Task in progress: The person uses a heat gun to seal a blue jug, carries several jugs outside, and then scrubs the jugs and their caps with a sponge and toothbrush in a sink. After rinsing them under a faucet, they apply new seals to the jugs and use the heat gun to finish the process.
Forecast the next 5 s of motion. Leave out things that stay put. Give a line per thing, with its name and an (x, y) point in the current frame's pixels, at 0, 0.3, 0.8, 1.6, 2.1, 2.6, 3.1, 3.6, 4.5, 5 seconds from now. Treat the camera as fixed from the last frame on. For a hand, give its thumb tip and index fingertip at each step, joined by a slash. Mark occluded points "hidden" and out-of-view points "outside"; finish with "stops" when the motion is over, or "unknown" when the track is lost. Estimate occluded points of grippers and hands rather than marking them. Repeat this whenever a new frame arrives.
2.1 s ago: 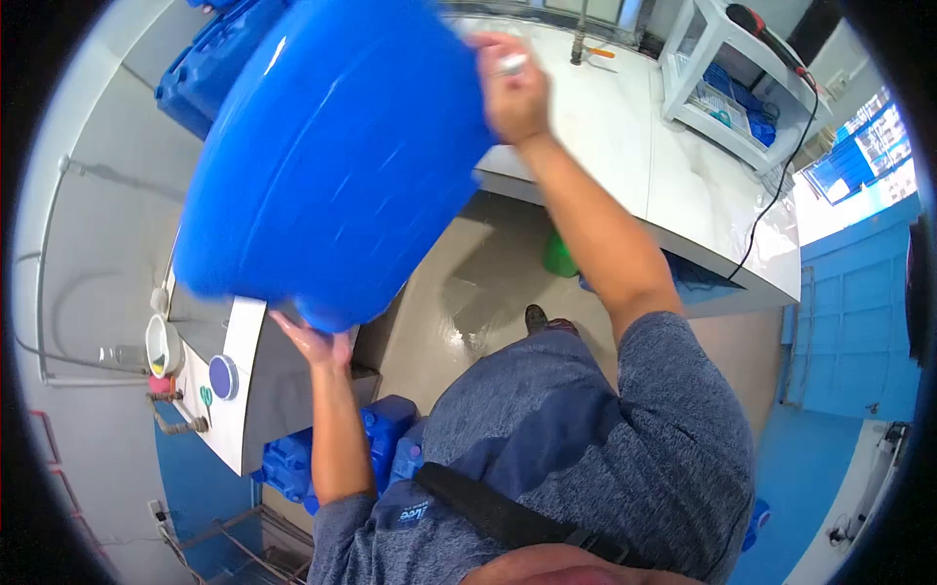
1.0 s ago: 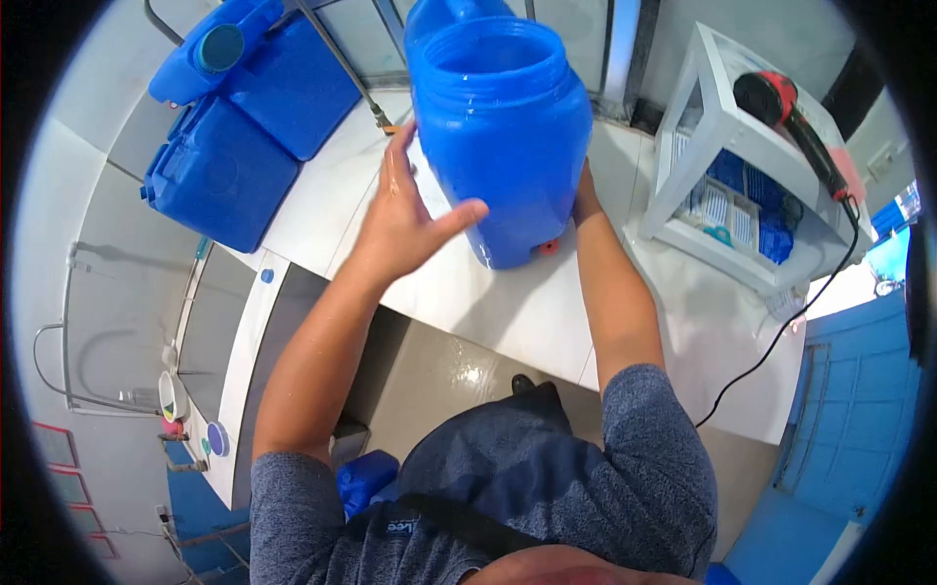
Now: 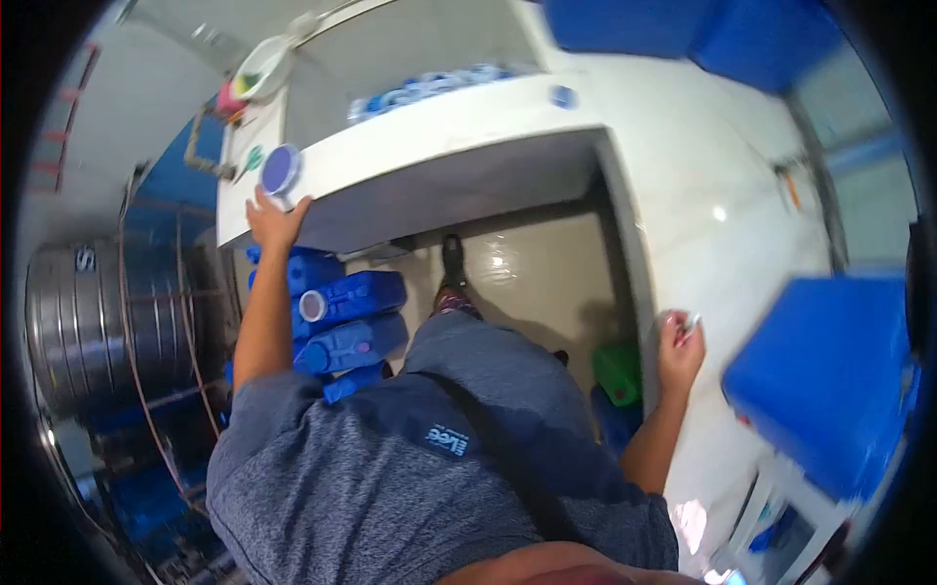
pink and white toothbrush: (688, 325) (579, 104) (383, 16) (383, 1) outside outside outside outside outside outside
small blue cap: (562, 97) (562, 97) (402, 56) (384, 28) (360, 13) (332, 5) (345, 1) outside outside outside
left hand: (311, 199)/(259, 186) (303, 178)/(263, 154) (357, 31)/(380, 29) (364, 11)/(390, 9) (335, 5)/(361, 2) (339, 6)/(347, 1) (360, 4)/(367, 4) outside outside outside
right hand: (672, 319)/(673, 321) (554, 113)/(588, 100) (365, 44)/(383, 19) (383, 11)/(386, 2) (364, 1)/(373, 1) (342, 6)/outside outside/(358, 2) outside outside outside

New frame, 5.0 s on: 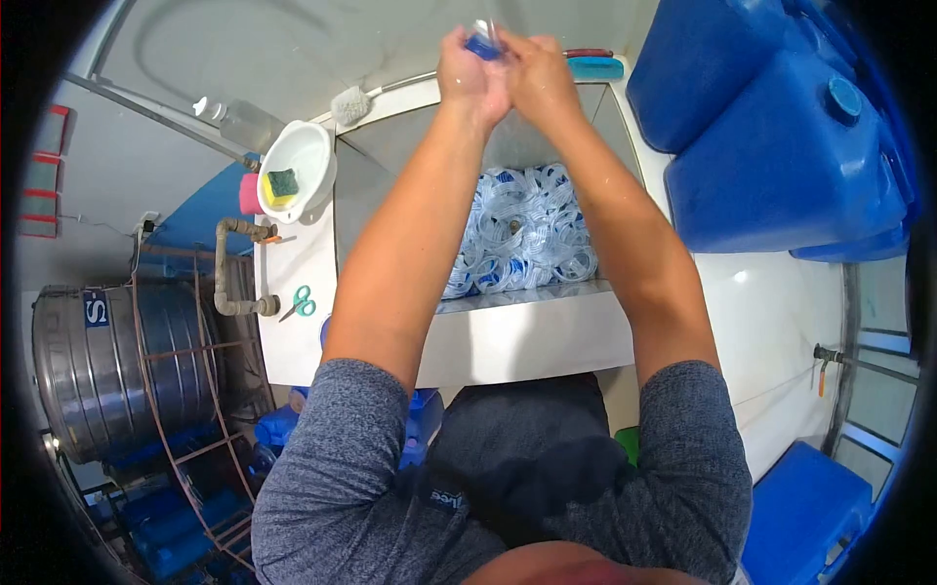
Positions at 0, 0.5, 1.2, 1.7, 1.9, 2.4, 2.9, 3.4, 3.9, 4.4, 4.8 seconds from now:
pink and white toothbrush: (501, 44) (521, 100) (541, 170) (735, 412) (708, 519) (713, 307) (595, 107) (540, 186) (465, 230) (455, 236) (435, 243)
small blue cap: (482, 45) (491, 38) (546, 141) (744, 451) (704, 530) (717, 529) hidden hidden hidden hidden hidden
large round blue lid: (326, 331) hidden hidden (357, 344) (359, 345) (538, 138) (551, 105) (487, 179) (417, 204) (409, 216) (419, 220)
left hand: (463, 29)/(495, 27) (483, 22)/(502, 28) (525, 101)/(538, 103) (363, 366)/(342, 300) (365, 370)/(343, 307) (539, 139)/(517, 80) (523, 95)/(519, 93) (445, 147)/(474, 158) (393, 188)/(415, 181) (389, 200)/(403, 190) (403, 193)/(417, 193)
right hand: (503, 63)/(481, 35) (513, 84)/(493, 51) (517, 107)/(505, 121) (727, 424)/(743, 424) (704, 515)/(709, 527) (705, 316)/(720, 303) (568, 106)/(579, 86) (514, 157)/(504, 165) (451, 249)/(451, 221) (447, 250)/(455, 232) (446, 245)/(448, 233)

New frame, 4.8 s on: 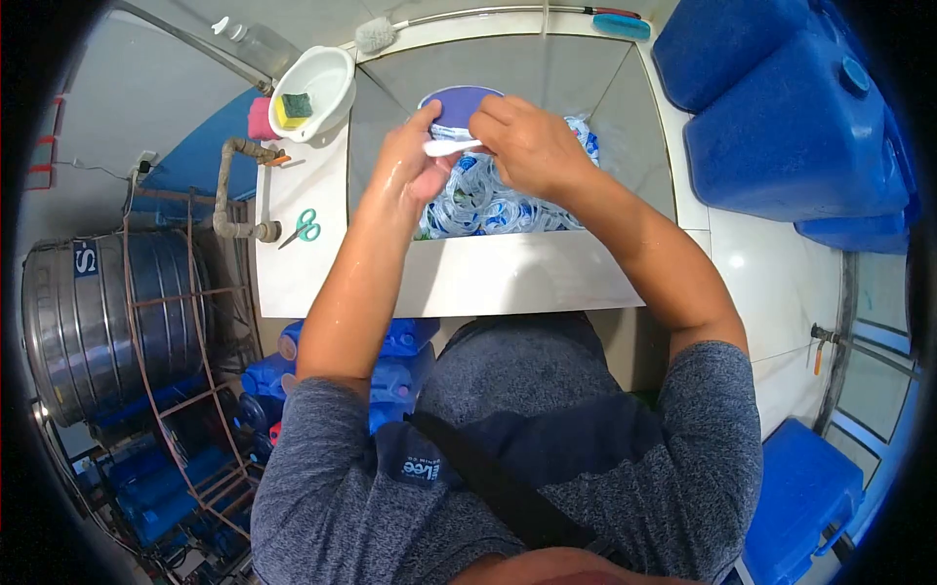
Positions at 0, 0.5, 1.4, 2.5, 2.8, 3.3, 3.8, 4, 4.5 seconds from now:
pink and white toothbrush: (471, 145) (599, 43) (471, 90) (311, 203) stops
large round blue lid: (463, 114) (406, 222) (455, 249) (371, 257) (398, 211) (532, 72) (562, 35) (553, 29) (530, 15)
teal scrub brush: (621, 25) (621, 25) (621, 25) (621, 25) (599, 29) (529, 7) (637, 27) (627, 25) (627, 25)
left hand: (441, 97)/(453, 102) (414, 208)/(411, 196) (441, 237)/(447, 232) (347, 265)/(361, 247) (368, 206)/(386, 198) (508, 45)/(528, 48) (567, 14)/(557, 20) (521, 4)/(544, 12) (513, 2)/(531, 10)
right hand: (483, 148)/(487, 135) (575, 67)/(582, 58) (444, 117)/(450, 105) (577, 23)/(583, 21) (591, 33)/(597, 22) (522, 17)/(537, 2) (597, 11)/(601, 1) (526, 16)/(521, 5) (515, 21)/(520, 2)

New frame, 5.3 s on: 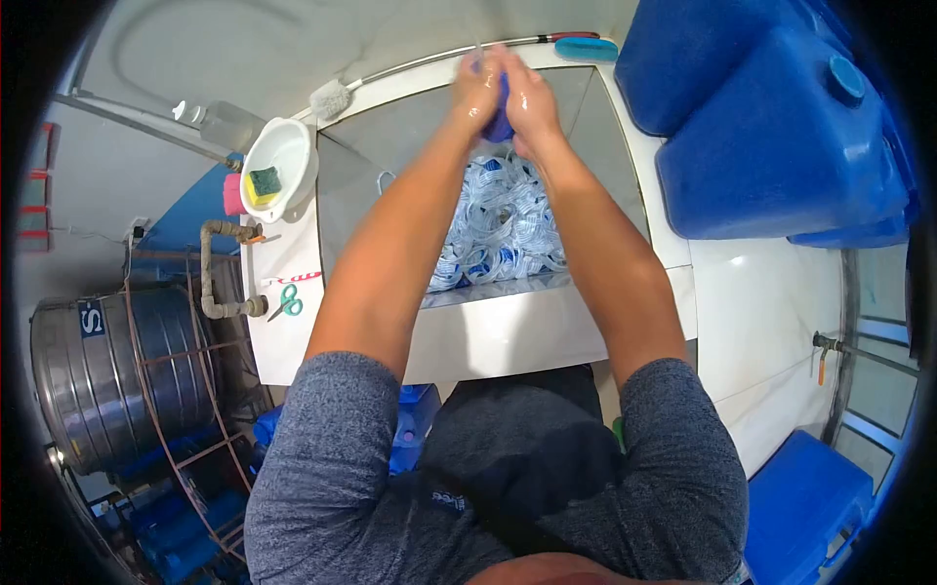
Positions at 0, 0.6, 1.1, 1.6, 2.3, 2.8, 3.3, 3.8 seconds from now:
large round blue lid: (498, 105) (367, 250) (312, 243) (403, 188) (414, 140) (415, 170) (423, 118) (415, 128)
yellow and green sponge: (262, 184) (262, 184) (247, 164) (387, 154) (452, 135) (402, 113) (386, 148) (486, 95)
left hand: (505, 52)/(472, 55) (380, 239)/(380, 226) (294, 237)/(314, 221) (340, 162)/(402, 139) (334, 135)/(421, 104) (312, 127)/(442, 108) (297, 145)/(405, 90) (366, 121)/(409, 103)
right hand: (520, 52)/(493, 63) (265, 182)/(256, 167) (248, 185)/(244, 158) (401, 168)/(389, 142) (455, 148)/(437, 129) (424, 124)/(398, 107) (419, 166)/(388, 148) (473, 99)/(465, 81)

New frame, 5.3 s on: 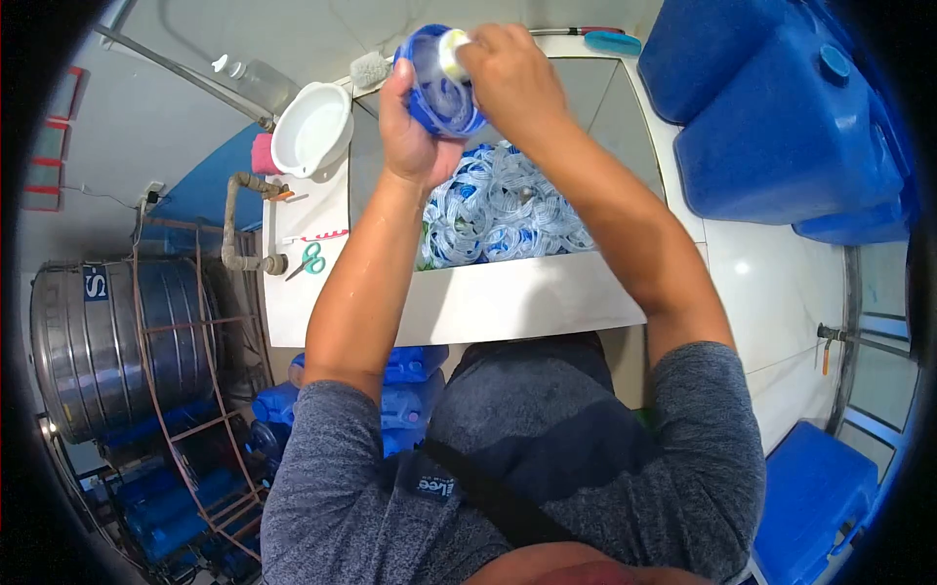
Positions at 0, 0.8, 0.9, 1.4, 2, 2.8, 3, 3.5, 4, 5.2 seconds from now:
large round blue lid: (444, 83) (380, 135) (364, 149) (386, 182) (545, 69) (507, 38) (520, 38) (556, 39) (500, 45) (508, 129)
yellow and green sponge: (455, 53) (390, 93) (375, 115) (303, 147) stops
left hand: (397, 63)/(456, 41) (328, 113)/(379, 82) (318, 135)/(365, 105) (348, 164)/(396, 156) (536, 57)/(534, 65) (525, 57)/(530, 44) (530, 53)/(536, 38) (562, 13)/(566, 19) outside (249, 184)/(236, 174)
right hand: (472, 74)/(464, 63) (389, 106)/(389, 100) (370, 116)/(371, 112) (382, 73)/(374, 71) (504, 18)/(505, 12) (498, 6)/(503, 10) (485, 13)/(492, 15) (535, 9)/outside (484, 2)/(480, 20) (497, 158)/(504, 105)

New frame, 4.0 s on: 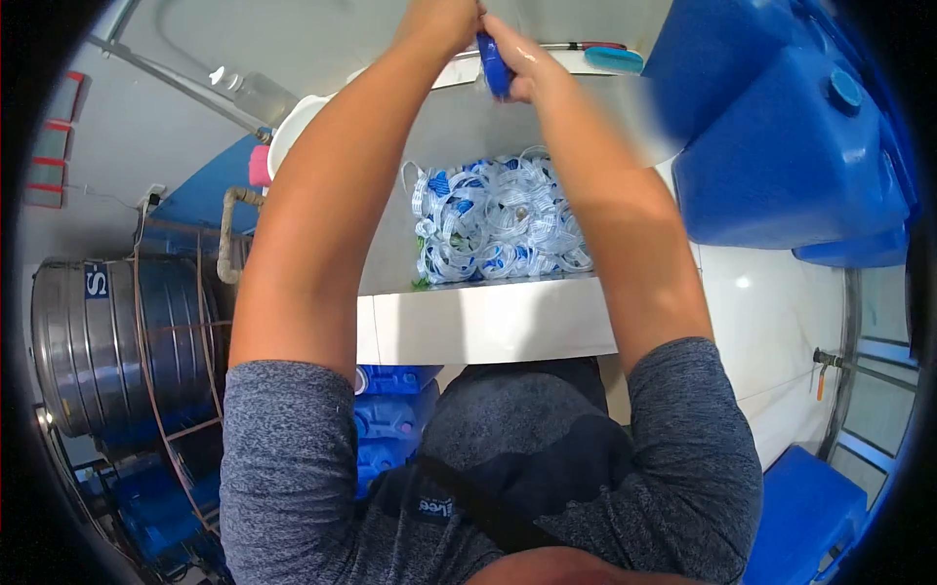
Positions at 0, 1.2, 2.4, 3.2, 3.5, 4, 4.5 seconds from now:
large round blue lid: (493, 64) (502, 150) (496, 166) (476, 136) (475, 91) (469, 103) (496, 168)
left hand: (479, 15)/(463, 13) (245, 197)/(233, 187) (238, 196)/(224, 184) stops
right hand: (477, 19)/(475, 37) (490, 179)/(499, 124) (493, 188)/(488, 129) (484, 167)/(461, 103) (477, 132)/(457, 44) (477, 137)/(451, 64) (496, 192)/(487, 140)

